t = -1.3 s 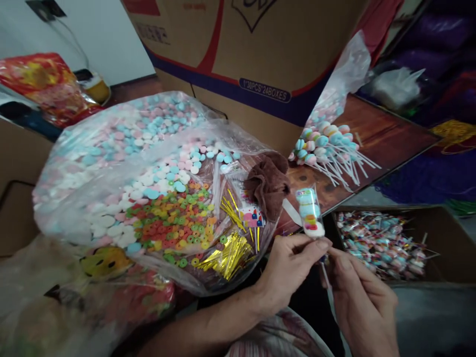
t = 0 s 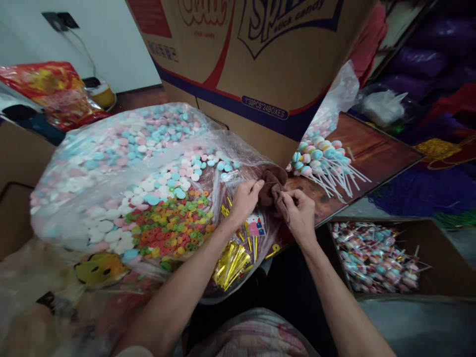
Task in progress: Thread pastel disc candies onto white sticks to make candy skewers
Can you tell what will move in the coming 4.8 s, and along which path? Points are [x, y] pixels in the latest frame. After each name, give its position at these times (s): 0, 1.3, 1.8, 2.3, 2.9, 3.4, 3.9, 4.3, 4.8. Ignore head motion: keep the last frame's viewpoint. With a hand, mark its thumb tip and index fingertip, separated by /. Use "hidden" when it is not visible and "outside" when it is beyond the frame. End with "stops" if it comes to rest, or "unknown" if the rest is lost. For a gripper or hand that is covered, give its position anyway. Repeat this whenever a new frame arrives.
brown cloth: [274, 189] [271, 187] [290, 188] [290, 197] [272, 192] [273, 191] [280, 188] stops
clear printed candy wrapper: hidden hidden hidden hidden hidden [250, 216] [261, 212] [264, 209] [269, 208]
left hand: [263, 182]/[260, 194] [267, 188]/[263, 181] [283, 204]/[281, 188] [281, 178]/[280, 183] [256, 186]/[261, 183] [244, 204]/[244, 208] [258, 211]/[253, 224] [262, 202]/[255, 201] [254, 197]/[248, 202]

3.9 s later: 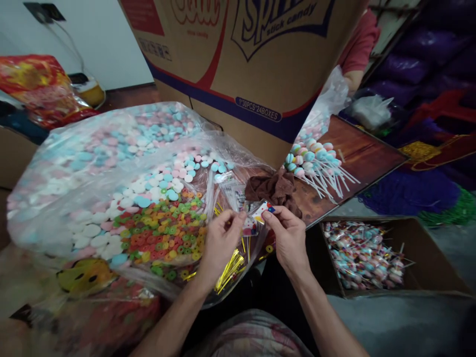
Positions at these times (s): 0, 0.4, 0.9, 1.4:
clear printed candy wrapper: [254, 213] [258, 210] [262, 209] [246, 199]
left hand: [251, 213]/[246, 225] [255, 204]/[249, 203] [247, 199]/[242, 203] [232, 189]/[228, 197]
right hand: [264, 211]/[263, 213] [269, 211]/[268, 224] [277, 205]/[282, 223] [311, 163]/[315, 160]

